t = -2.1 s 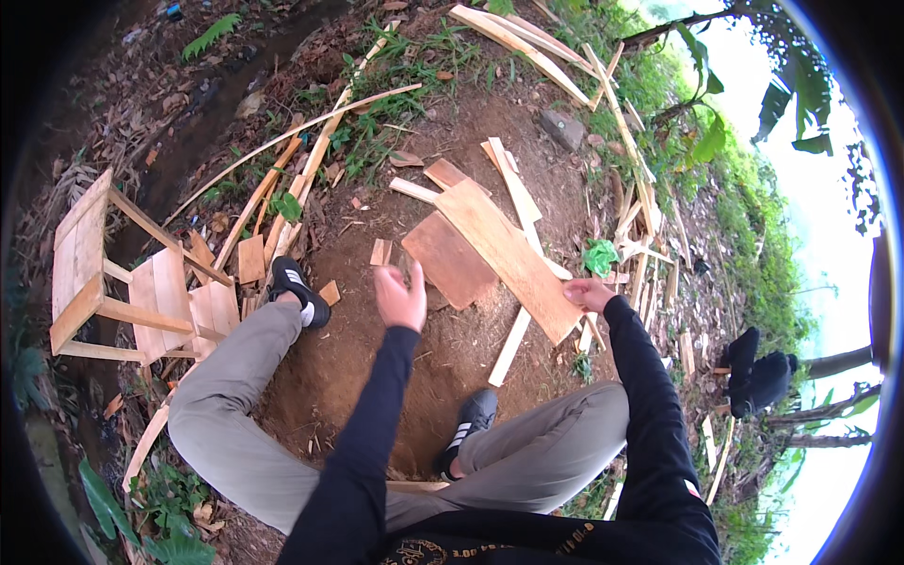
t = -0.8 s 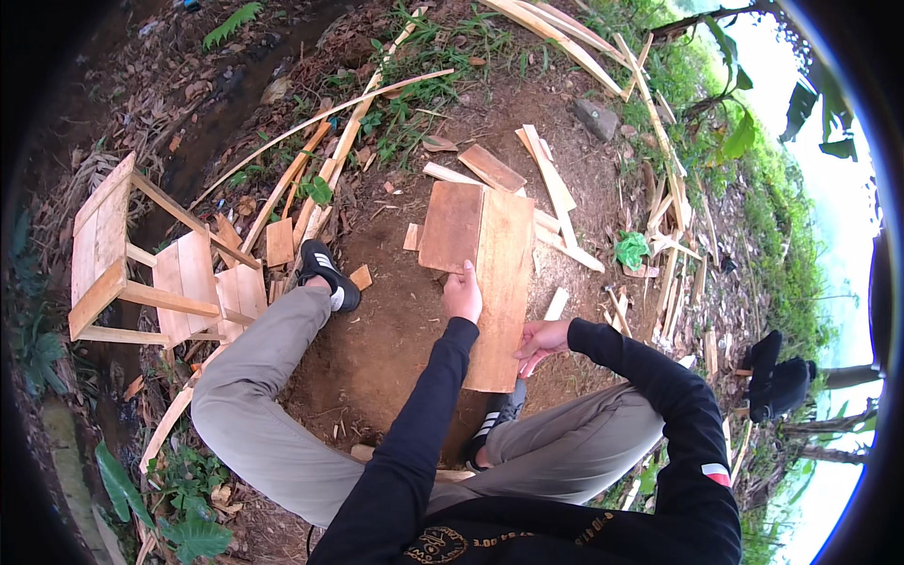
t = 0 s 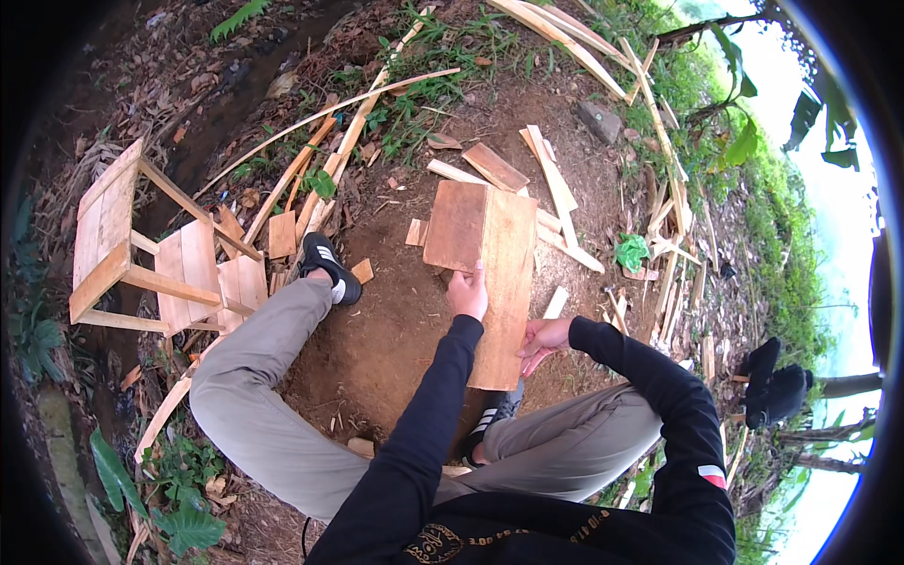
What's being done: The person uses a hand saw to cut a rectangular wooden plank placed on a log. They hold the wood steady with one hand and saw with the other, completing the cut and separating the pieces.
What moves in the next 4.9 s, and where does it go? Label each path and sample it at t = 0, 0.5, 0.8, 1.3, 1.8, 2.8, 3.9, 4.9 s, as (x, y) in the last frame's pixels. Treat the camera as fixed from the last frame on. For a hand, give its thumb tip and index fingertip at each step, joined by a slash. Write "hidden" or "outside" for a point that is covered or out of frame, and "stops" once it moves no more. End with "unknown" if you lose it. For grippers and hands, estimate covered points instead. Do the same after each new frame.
long light wooden plank: (504, 288) (478, 285) (469, 295) (453, 262) (470, 231) (471, 232) (470, 234) (458, 227)
short reddish-brown board: (456, 225) (469, 210) (495, 226) (503, 206) (530, 209) (529, 205) (534, 210) (509, 239)
left hand: (481, 261)/(474, 275) (462, 251)/(457, 254) (470, 261)/(454, 264) (461, 231)/(456, 225) (476, 218)/(463, 201) (474, 215)/(457, 205) (481, 219)/(464, 210) (470, 261)/(469, 197)
right hand: (520, 357)/(508, 358) (566, 257)/(550, 276) (548, 234)/(531, 243) (542, 236)/(545, 238) (556, 239)/(565, 227) (557, 248)/(565, 236) (562, 250)/(575, 247) (540, 263)/(543, 280)

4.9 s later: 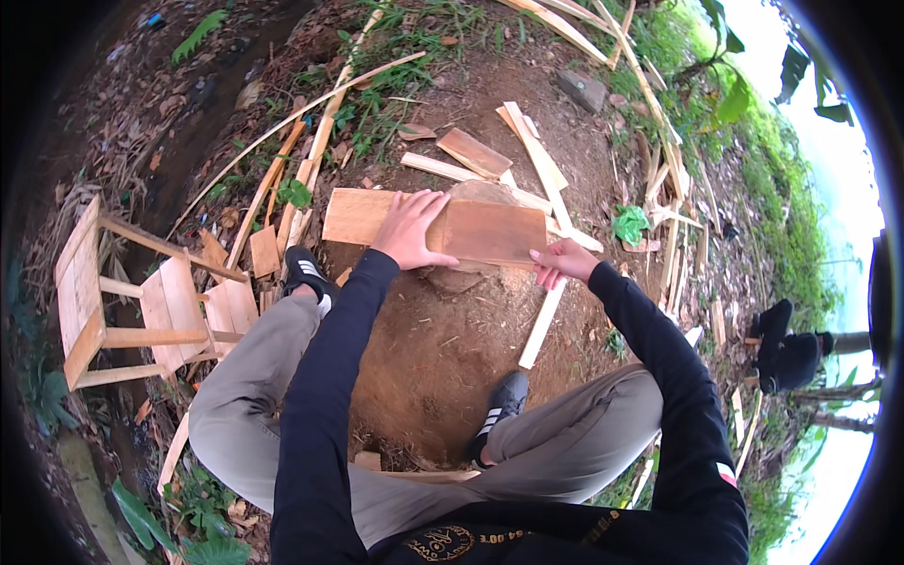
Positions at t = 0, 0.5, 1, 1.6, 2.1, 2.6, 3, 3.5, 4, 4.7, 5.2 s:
short reddish-brown board: (493, 233) (486, 230) (480, 234) (493, 235) (577, 189) (595, 244) (577, 127) (518, 152) stops
left hand: (454, 260)/(445, 191) (454, 261)/(463, 187) (442, 257)/(463, 188) (449, 260)/(464, 195) (420, 247)/(401, 223) (467, 312)/(467, 305) (467, 321)/(470, 316) (436, 313)/(496, 306) (366, 308)/(425, 275) (459, 336)/(479, 281) (446, 331)/(478, 321)
right hand: (531, 253)/(537, 270) (531, 273)/(543, 207) (528, 274)/(540, 213) (529, 276)/(541, 211) (585, 231)/(623, 214) (605, 271)/(640, 240) (576, 156)/(641, 141) (435, 349)/(433, 278) (426, 380)/(412, 322) (522, 246)/(458, 240) (560, 208)/(456, 229)

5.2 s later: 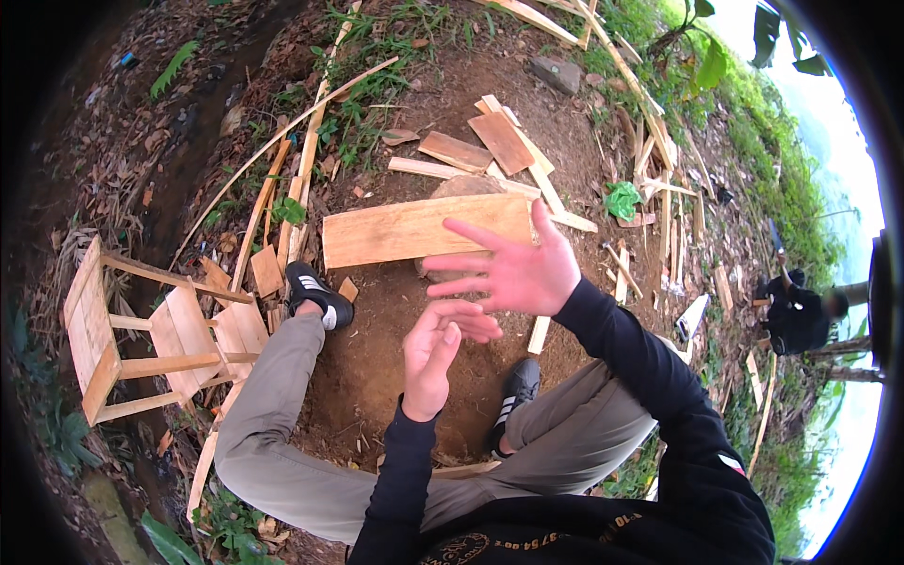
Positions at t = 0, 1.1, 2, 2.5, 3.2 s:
narrow pale wooden slat: (460, 175) (479, 189) (477, 180) (520, 128) (430, 230)
left hand: (446, 322)/(477, 309) (417, 187)/(431, 169) (415, 175)/(414, 171) (445, 129)/(456, 108) (331, 215)/(336, 196)
right hand: (543, 190)/(445, 223) (465, 404)/(467, 378) (448, 361)/(455, 337) (461, 371)/(462, 354) (508, 275)/(509, 267)

